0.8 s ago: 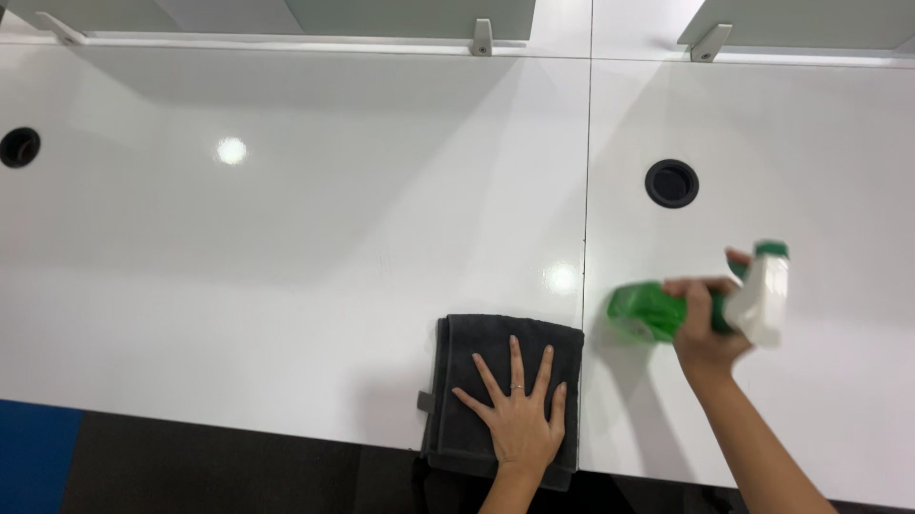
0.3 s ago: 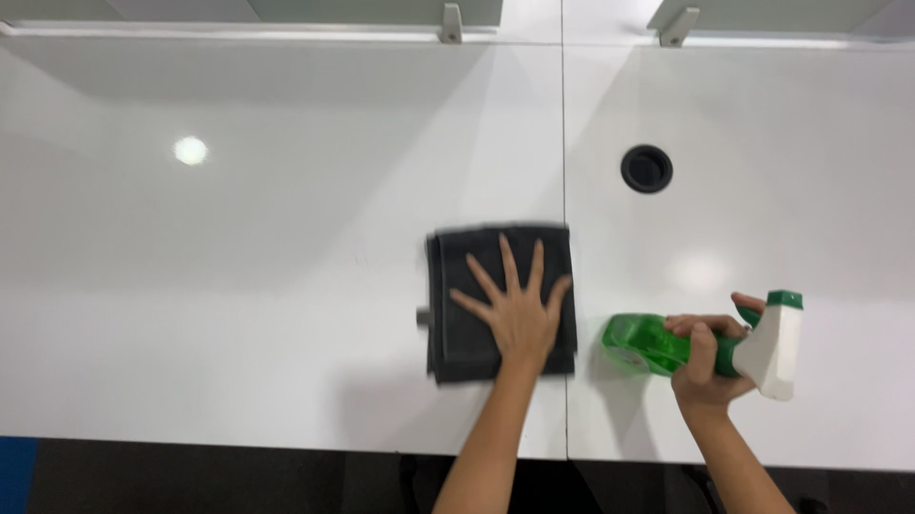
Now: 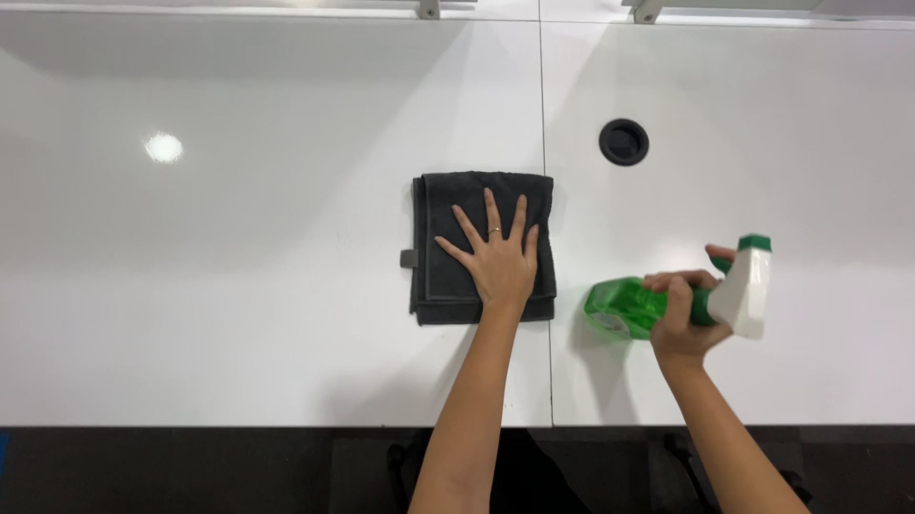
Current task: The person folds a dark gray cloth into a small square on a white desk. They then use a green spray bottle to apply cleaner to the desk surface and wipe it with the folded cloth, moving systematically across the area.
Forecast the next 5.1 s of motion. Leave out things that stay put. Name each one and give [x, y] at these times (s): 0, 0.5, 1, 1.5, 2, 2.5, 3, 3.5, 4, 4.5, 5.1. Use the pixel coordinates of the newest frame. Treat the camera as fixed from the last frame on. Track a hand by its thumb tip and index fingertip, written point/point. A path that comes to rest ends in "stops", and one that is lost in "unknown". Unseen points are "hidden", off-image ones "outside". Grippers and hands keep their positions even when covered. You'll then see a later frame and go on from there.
folded dark gray cloth: [483, 247] [499, 376] [363, 368] [360, 366] [448, 383] [434, 333] [400, 330] [392, 334] [404, 354] [444, 326] [454, 233]
green spray bottle: [675, 304] [680, 282] [686, 296] [673, 311] [670, 433] [651, 493] [660, 499] [671, 367] [668, 300] [676, 297] [685, 256]
left hand: [538, 230]/[523, 197] [553, 379]/[544, 340] [410, 353]/[399, 318] [415, 346]/[399, 313] [503, 368]/[488, 332] [484, 303]/[469, 271] [451, 300]/[434, 269] [441, 299]/[424, 269] [448, 316]/[430, 287] [496, 298]/[479, 266] [500, 195]/[482, 166]
right hand: [679, 277]/[709, 250] [688, 258]/[720, 232] [694, 273]/[723, 248] [684, 286]/[716, 260] [658, 401]/[671, 371] [625, 454]/[622, 426] [630, 460]/[627, 439] [640, 323]/[634, 295] [640, 259]/[637, 242] [656, 259]/[650, 234] [662, 228]/[659, 199]

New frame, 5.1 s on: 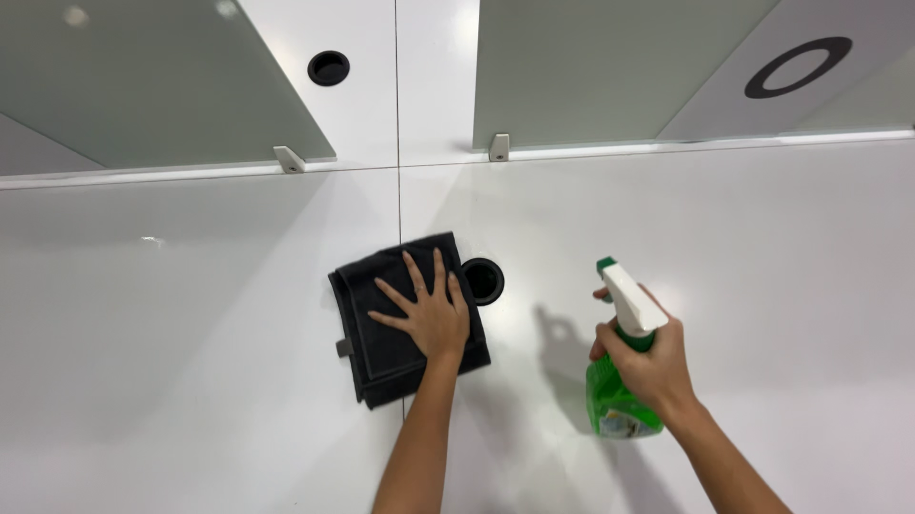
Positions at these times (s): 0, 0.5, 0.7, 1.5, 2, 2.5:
folded dark gray cloth: [410, 318] [423, 273] [457, 266] [385, 245] [431, 378] [471, 385]
green spray bottle: [628, 357] [636, 260] [627, 254] [637, 241] [638, 244] [663, 308]
left hand: [455, 278]/[436, 250] [478, 238]/[460, 209] [513, 239]/[500, 206] [434, 220]/[423, 191] [482, 354]/[464, 321] [524, 355]/[503, 322]
right hand: [603, 328]/[598, 298] [617, 236]/[617, 207] [611, 230]/[612, 201] [634, 205]/[637, 180] [639, 216]/[651, 189] [670, 283]/[690, 261]

